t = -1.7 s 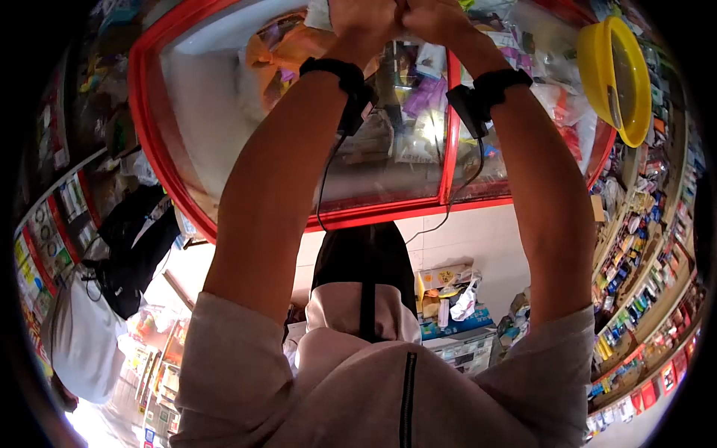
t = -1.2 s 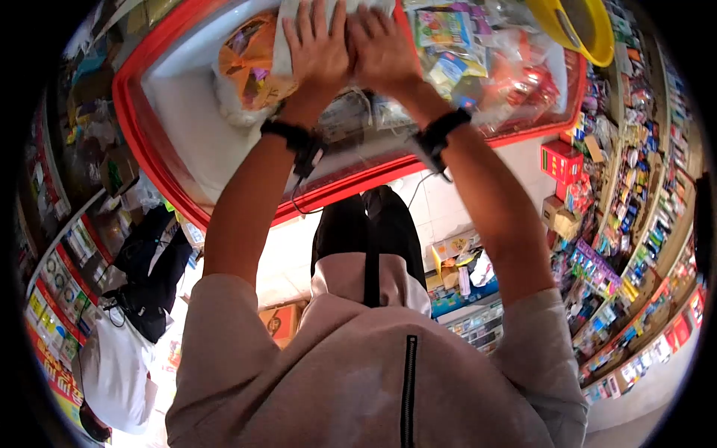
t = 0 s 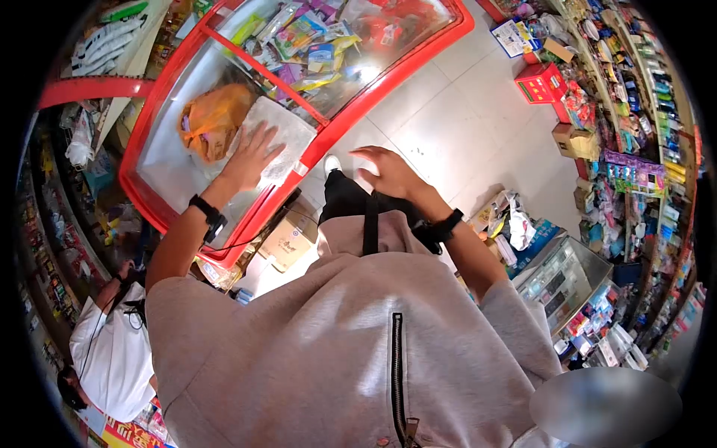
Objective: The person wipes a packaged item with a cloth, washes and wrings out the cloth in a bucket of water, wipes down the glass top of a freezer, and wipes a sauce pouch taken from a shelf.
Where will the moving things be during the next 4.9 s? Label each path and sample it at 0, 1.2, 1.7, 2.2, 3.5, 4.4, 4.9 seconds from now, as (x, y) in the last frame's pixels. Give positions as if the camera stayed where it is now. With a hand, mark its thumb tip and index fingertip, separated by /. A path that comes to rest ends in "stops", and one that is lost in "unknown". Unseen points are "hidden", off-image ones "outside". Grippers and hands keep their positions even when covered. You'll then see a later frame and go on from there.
grey folded cloth: (276, 138) (415, 166) (486, 193) (476, 245) hidden (527, 139) (516, 173)
left hand: (259, 163)/(279, 143) (390, 154)/(426, 148) (463, 177)/(466, 160) (379, 153)/(377, 154) (539, 123)/(535, 117) (550, 261)/(548, 257) (503, 298)/(499, 292)
right hand: (360, 173)/(351, 153) (468, 160)/(420, 157) (503, 201)/(491, 185) (474, 251)/(475, 245) (567, 173)/(562, 168) (534, 142)/(524, 138) (529, 175)/(524, 168)

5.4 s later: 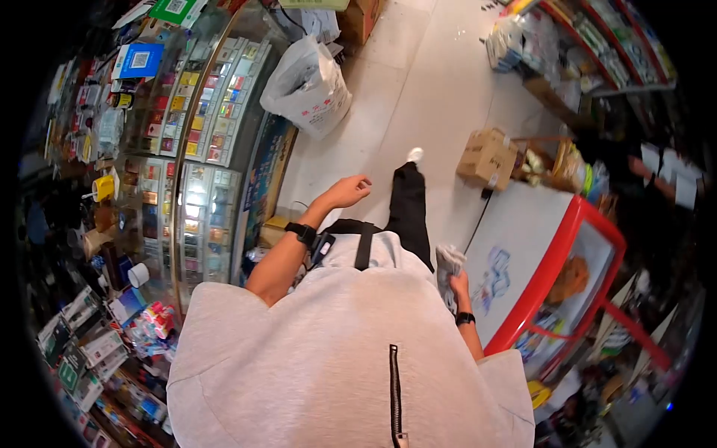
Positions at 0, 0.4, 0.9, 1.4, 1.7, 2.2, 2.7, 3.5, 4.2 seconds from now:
grey folded cloth: (449, 270) (418, 78) (349, 58) (409, 64) (462, 37) (497, 17) (516, 15) (543, 101) (539, 168)
white spray bottle with yellow trigger: hidden hidden hidden hidden hidden hidden outside (611, 86) (628, 241)
left hand: (367, 190)/(369, 185) (414, 82)/(392, 69) (362, 60)/(347, 61) (417, 61)/(410, 69) (472, 35)/(467, 45) (508, 17)/(505, 24) (518, 13)/(514, 24) (544, 101)/(537, 110) (542, 195)/(536, 201)
right hand: (448, 276)/(449, 266) (438, 88)/(424, 78) (444, 19)/(439, 21) outside outside outside outside (593, 82)/(592, 120) (611, 232)/(612, 253)

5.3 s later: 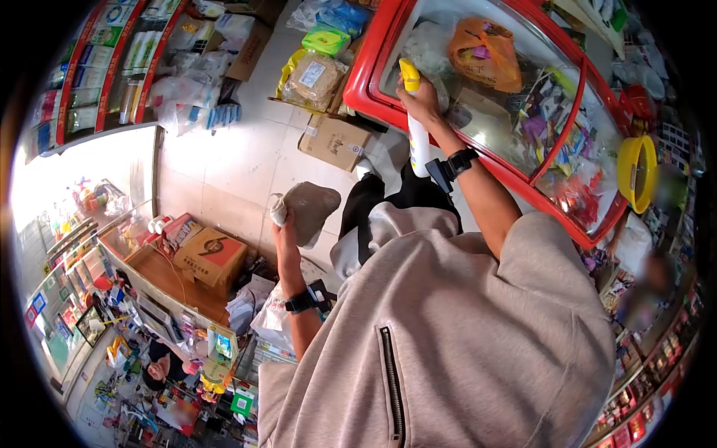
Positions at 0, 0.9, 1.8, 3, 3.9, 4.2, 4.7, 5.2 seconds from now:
grey folded cloth: (308, 209) (304, 221) (308, 230) (318, 214) (383, 185) (400, 182) (400, 174) (427, 164)
white spray bottle with yellow trigger: (417, 125) (406, 129) (407, 152) (436, 177) (620, 160) (624, 137) stops
left hand: (289, 208)/(289, 201) (288, 220)/(289, 212) (293, 227)/(294, 220) (304, 207)/(306, 199) (372, 178)/(368, 167) (392, 179)/(389, 167) (389, 171)/(390, 160) (412, 135)/(420, 130)
right hand: (398, 88)/(400, 77) (393, 93)/(395, 78) (389, 121)/(394, 110) (422, 147)/(426, 129) (637, 155)/(649, 161) (646, 132)/(656, 138) (601, 147)/(611, 148) (452, 155)/(434, 145)

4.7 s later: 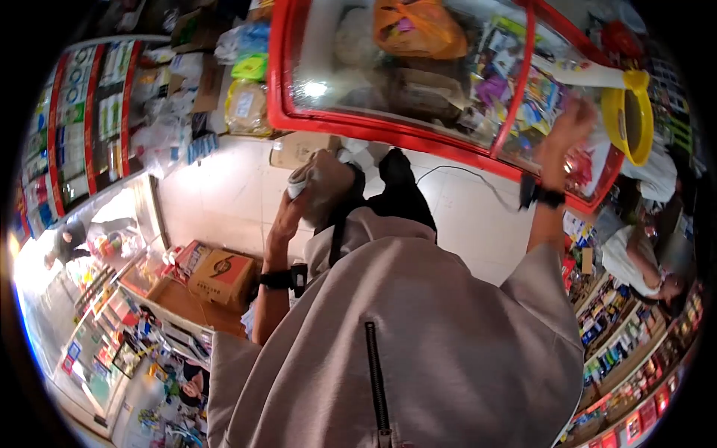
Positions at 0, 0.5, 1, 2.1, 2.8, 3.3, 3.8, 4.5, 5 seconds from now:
grey folded cloth: (323, 185) (326, 176) (344, 99) (303, 78) (304, 70) (300, 66) (299, 54) (327, 93) (428, 132)
left hand: (308, 186)/(313, 173) (293, 157)/(312, 144) (283, 164)/(285, 154) (271, 127)/(264, 112) (270, 132)/(263, 112) (274, 135)/(264, 113) (273, 134)/(263, 114) (275, 161)/(274, 152) (283, 178)/(289, 174)
right hand: (562, 93)/(578, 92) (347, 160)/(340, 151) (338, 112)/(349, 85) (301, 104)/(289, 101) (303, 93)/(286, 90) (301, 86)/(284, 84) (301, 67)/(279, 65) (326, 117)/(313, 113) (423, 148)/(409, 124)

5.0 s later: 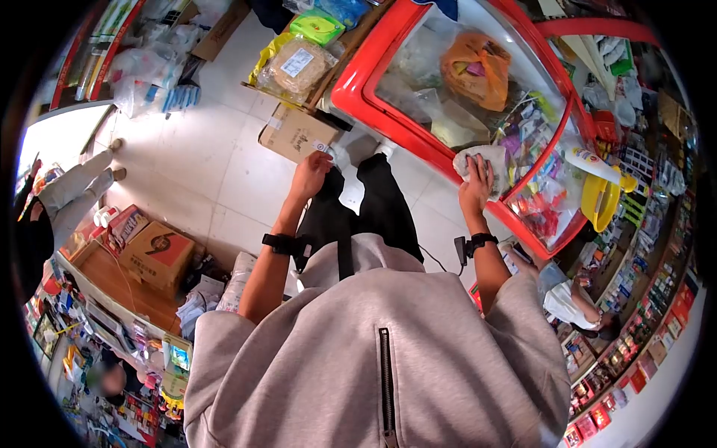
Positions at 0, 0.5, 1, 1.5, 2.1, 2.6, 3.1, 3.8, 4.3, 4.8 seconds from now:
grey folded cloth: (481, 169) (413, 122) (432, 140) (395, 116) (403, 117) (465, 211) (475, 269) (340, 315) (238, 339) (181, 318)
left hand: (324, 162)/(330, 160) (352, 171)/(359, 166) (349, 160)/(354, 157) (350, 170)/(354, 165) (351, 167)/(357, 164) (396, 182)/(400, 178) (475, 271)/(473, 253) (337, 325)/(336, 310) (244, 347)/(234, 338) (184, 327)/(180, 314)
right hand: (469, 180)/(468, 157) (400, 140)/(384, 122) (414, 161)/(404, 146) (379, 140)/(369, 123) (386, 138)/(372, 122) (478, 212)/(483, 190) (500, 279)/(495, 260) (420, 276)/(416, 267) (363, 309)/(361, 305) (308, 301)/(308, 297)

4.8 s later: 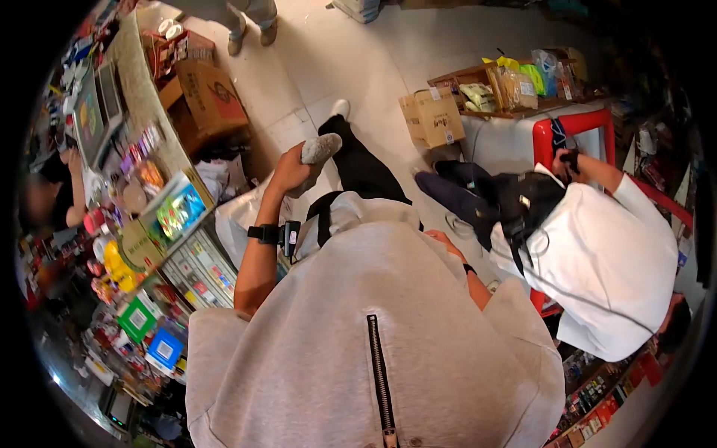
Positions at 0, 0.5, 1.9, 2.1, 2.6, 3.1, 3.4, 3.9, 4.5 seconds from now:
grey folded cloth: (318, 153) (379, 2) hidden hidden hidden hidden hidden hidden hidden
left hand: (315, 166)/(316, 150) (376, 12)/(383, 3) unknown
right hand: (426, 237)/(421, 235) (416, 44)/(415, 41) (585, 8)/(578, 5) (587, 13)/(580, 9) (614, 27)/(610, 26) (618, 37)/(614, 36) (626, 35)/(622, 34) (624, 23)/(621, 22) (634, 34)/(631, 33)

